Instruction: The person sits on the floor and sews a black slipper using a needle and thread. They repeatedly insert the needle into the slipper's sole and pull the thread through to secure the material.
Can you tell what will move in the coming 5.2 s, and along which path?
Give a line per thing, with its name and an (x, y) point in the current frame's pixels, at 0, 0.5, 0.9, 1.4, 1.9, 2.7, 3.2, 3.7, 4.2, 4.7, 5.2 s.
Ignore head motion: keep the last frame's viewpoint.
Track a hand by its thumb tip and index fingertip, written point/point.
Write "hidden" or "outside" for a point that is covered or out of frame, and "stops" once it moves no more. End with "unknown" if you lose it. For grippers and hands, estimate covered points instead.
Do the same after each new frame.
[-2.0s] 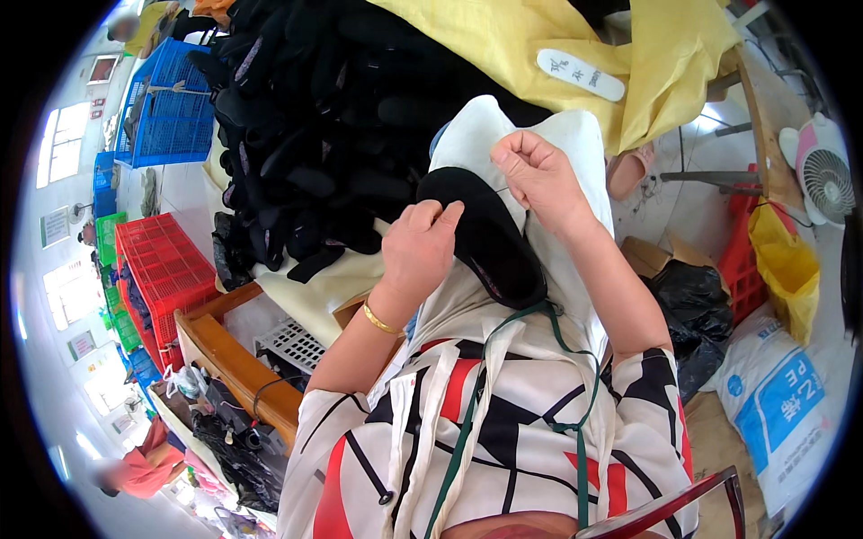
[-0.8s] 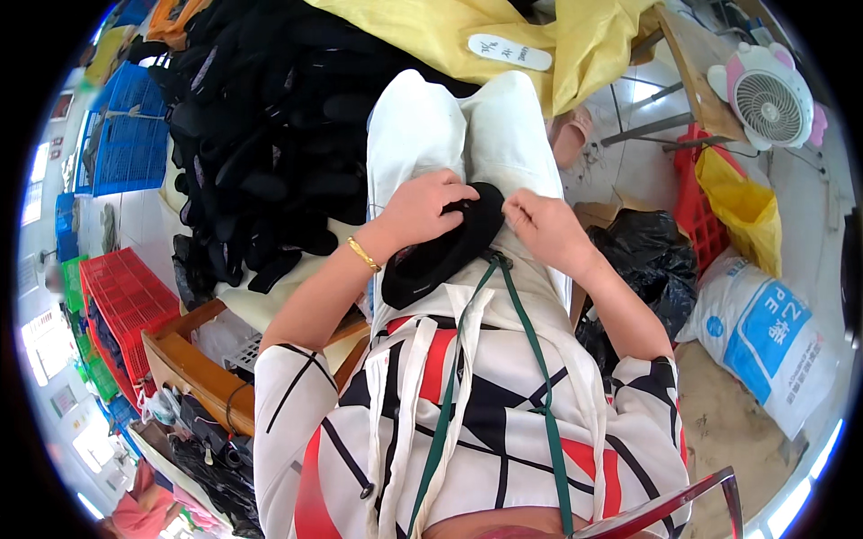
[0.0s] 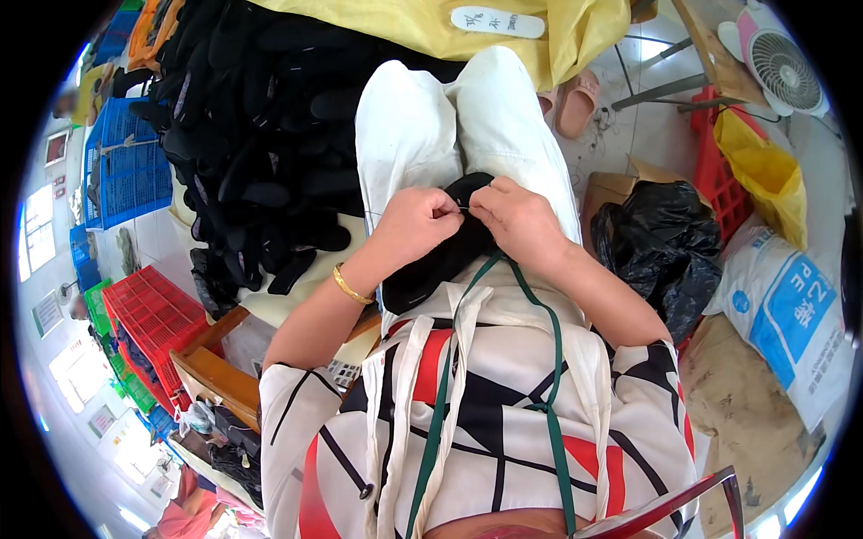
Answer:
black slipper: (442, 253) (443, 249) (436, 256) (442, 251) (448, 250) (441, 273) (468, 222) (466, 217) (455, 216) (460, 207) (464, 222)
metal thread snips: (494, 255) (494, 255) (494, 255) (494, 255) (494, 255) (494, 255) (499, 248) (509, 225) (487, 214) (499, 223) (502, 229)
needle with black thread: (464, 209) (463, 207) (451, 205) (470, 208) (477, 207) (470, 223) (390, 229) (390, 226) (391, 224) (384, 222) (378, 220)
left hand: (458, 220)/(452, 217) (453, 206)/(447, 205) (456, 208)/(444, 210) (455, 211)/(454, 212) (459, 213)/(455, 191) (485, 237)/(484, 211) (485, 276)/(474, 271) (488, 278)/(477, 273) (489, 280)/(479, 273) (469, 238)/(471, 250) (462, 227)/(454, 223)
right hand: (480, 211)/(482, 208) (479, 207)/(478, 204) (464, 209)/(465, 203) (489, 198)/(491, 201) (488, 199)/(490, 201) (500, 222)/(496, 217) (510, 257)/(516, 243) (506, 243)/(523, 229) (487, 229)/(510, 228) (493, 239)/(509, 226) (509, 177)/(497, 183)

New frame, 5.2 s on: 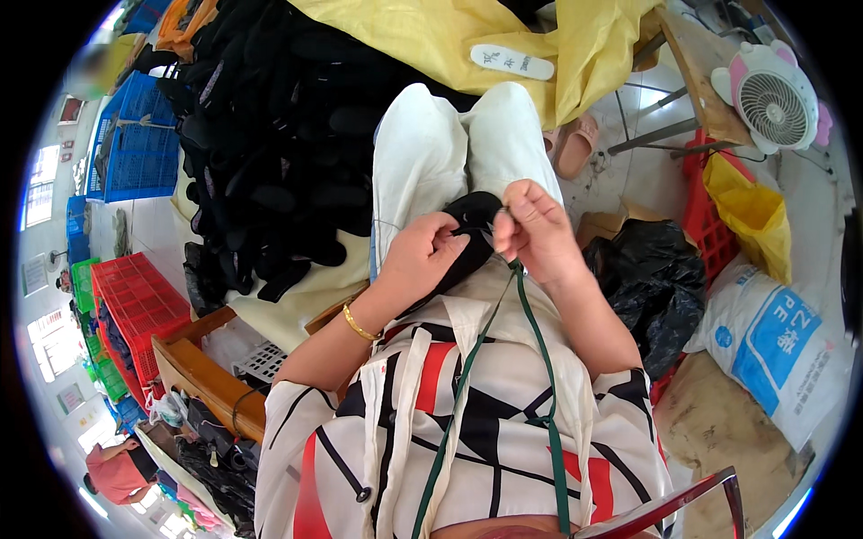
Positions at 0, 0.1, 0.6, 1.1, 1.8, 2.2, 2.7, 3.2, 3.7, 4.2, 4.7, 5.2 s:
black slipper: (468, 236) (460, 226) (421, 222) (404, 245) (420, 210) (417, 175) (396, 171) outside hidden hidden hidden hidden
needle with black thread: (388, 225) (390, 226) hidden hidden hidden hidden hidden (366, 195) (390, 199) (394, 184) (376, 191) (407, 171)
left hand: (466, 240)/(458, 237) (467, 255)/(454, 246) (426, 254)/(426, 240) (411, 259)/(410, 251) (424, 235)/(423, 235) (366, 200)/(424, 179) (378, 182)/(387, 182) (365, 229)/(368, 223) (351, 230)/(353, 225) (376, 204)/(377, 200) (338, 182)/(355, 183) (244, 148)/(264, 160)
right hand: (515, 194)/(503, 199) (541, 185)/(531, 185) (468, 205)/(491, 210) (442, 210)/(457, 229) (468, 187)/(461, 208) (470, 161)/(441, 169) (430, 155)/(446, 115) outside/(511, 7) (402, 130)/(399, 125) (411, 166)/(418, 161) (403, 191)/(403, 188) (418, 145)/(413, 152)

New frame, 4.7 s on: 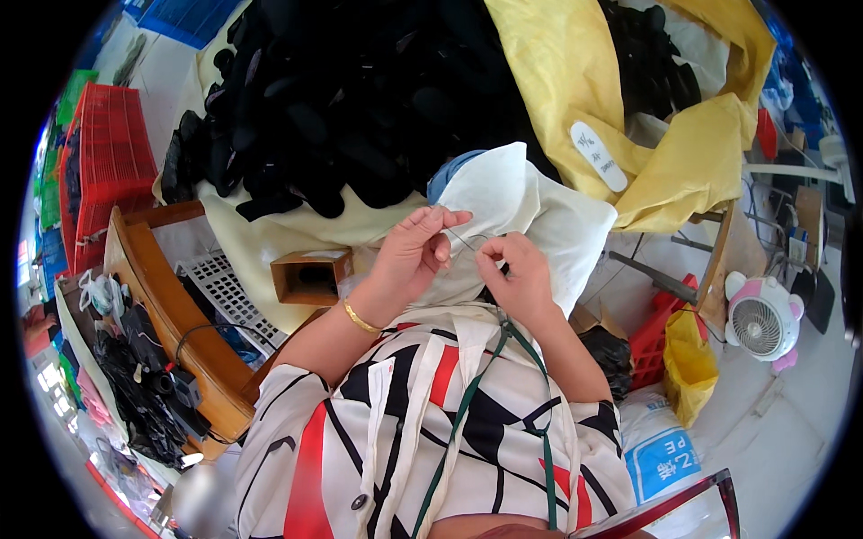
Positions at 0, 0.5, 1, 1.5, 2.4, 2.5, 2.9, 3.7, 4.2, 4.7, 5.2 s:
needle with black thread: (465, 241) (505, 247) (494, 220) (493, 221) (490, 225) (489, 230) (477, 224) (455, 241) (457, 238) (460, 240) (458, 245)
left hand: (438, 211)/(451, 222) (417, 165)/(432, 196) (498, 243)/(504, 239) (498, 245)/(502, 245) (486, 226)/(483, 225) (483, 230)/(480, 229) (422, 216)/(428, 227) (464, 274)/(450, 276) (457, 246)/(460, 238) (445, 213)/(448, 219) (456, 218)/(457, 224)
right hand: (485, 254)/(487, 251) (528, 234)/(518, 234) (521, 230)/(510, 230) (516, 228)/(505, 227) (510, 232)/(501, 233) (512, 229)/(501, 235) (511, 230)/(508, 235) (462, 240)/(459, 246) (461, 250)/(462, 246) (469, 257)/(470, 255) (473, 253)/(476, 247)

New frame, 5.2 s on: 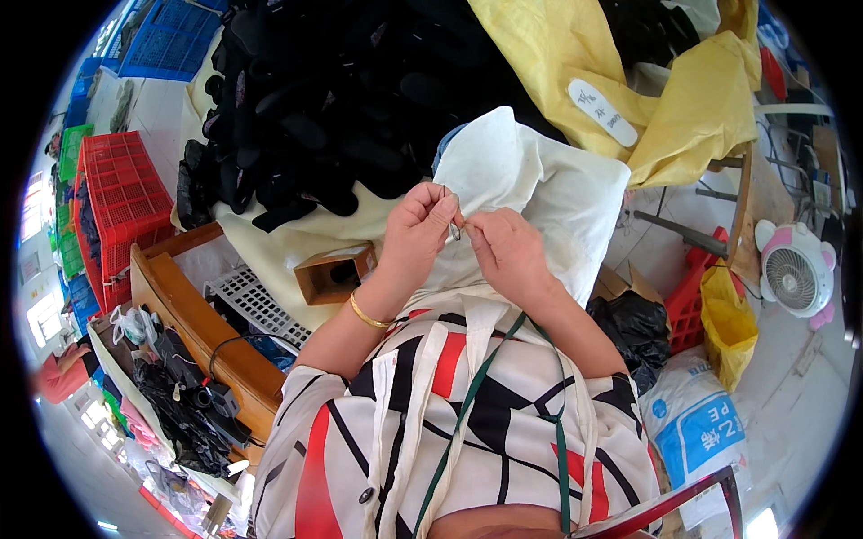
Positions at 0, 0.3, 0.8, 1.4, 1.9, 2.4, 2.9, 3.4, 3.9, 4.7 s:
needle with black thread: (456, 225) (457, 223) (468, 222) (469, 216) (477, 213) (473, 208) (460, 200) (457, 209) (475, 214) (429, 233)
left hand: (449, 198)/(451, 203) (441, 188)/(444, 195) (454, 191)/(456, 199) (458, 193)/(461, 200) (469, 198)/(474, 207) (467, 194)/(469, 200) (447, 202)/(451, 207) (432, 197)/(429, 189) (463, 199)/(463, 215) (401, 176)/(403, 172)
right hand: (474, 231)/(475, 224) (473, 238)/(477, 232) (482, 225)/(485, 221) (477, 220)/(478, 220) (487, 211)/(482, 223) (485, 209)/(483, 210) (461, 223)/(469, 223) (490, 208)/(484, 211) (489, 207)/(491, 207) (458, 273)/(464, 270)

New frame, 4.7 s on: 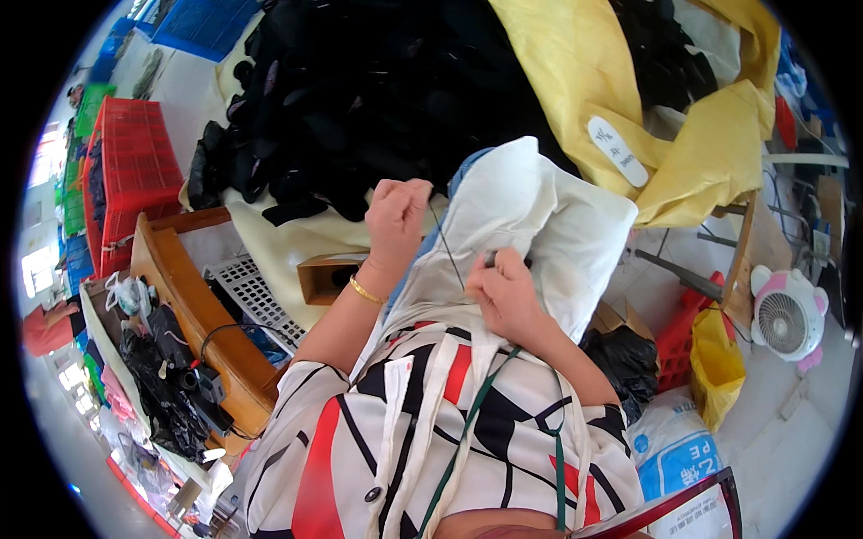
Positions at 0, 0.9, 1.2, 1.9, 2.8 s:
needle with black thread: (446, 247) hidden hidden (458, 219) (423, 279)
left hand: (426, 189)/(428, 185) (194, 78)/(231, 99) unknown
right hand: (469, 289)/(476, 286) (613, 238)/(617, 223) (558, 204)/(556, 191) (484, 206)/(476, 210) (488, 296)/(480, 283)

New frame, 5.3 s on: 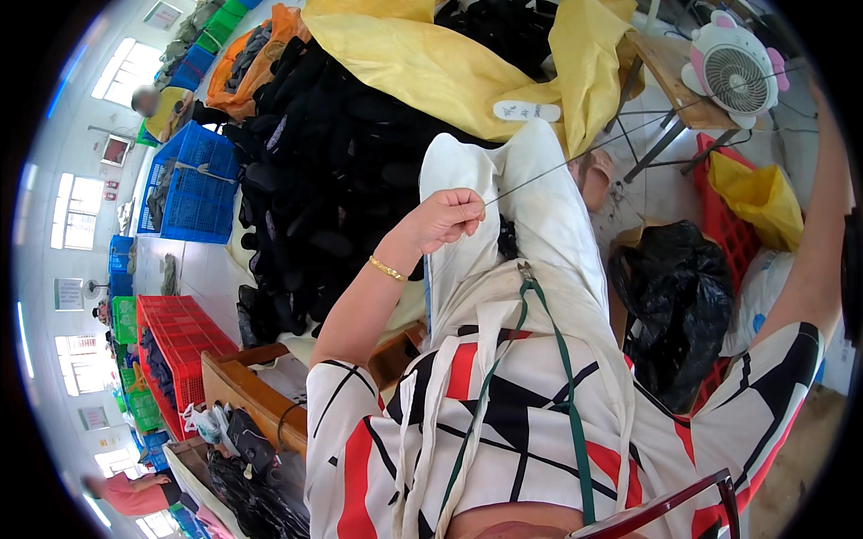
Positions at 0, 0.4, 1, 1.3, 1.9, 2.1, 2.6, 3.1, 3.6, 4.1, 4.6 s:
metal thread snips: (525, 269) (525, 269) (525, 269) (525, 269) (524, 264) (520, 240) (491, 232) (482, 233) (495, 273) stops
needle with black thread: (560, 166) (552, 195) (500, 213) (502, 212) (538, 205) (539, 203) (536, 205) (535, 205) (542, 207) (496, 224) (491, 231)
left hand: (479, 205)/(478, 215) (491, 208)/(494, 215) (491, 208)/(494, 217) (487, 215)/(492, 222) (471, 211)/(475, 215) (469, 209)/(472, 214) (467, 212)/(469, 215) (473, 214)/(475, 217) (477, 236)/(480, 240) (405, 426)/(505, 387) (485, 242)/(473, 223)

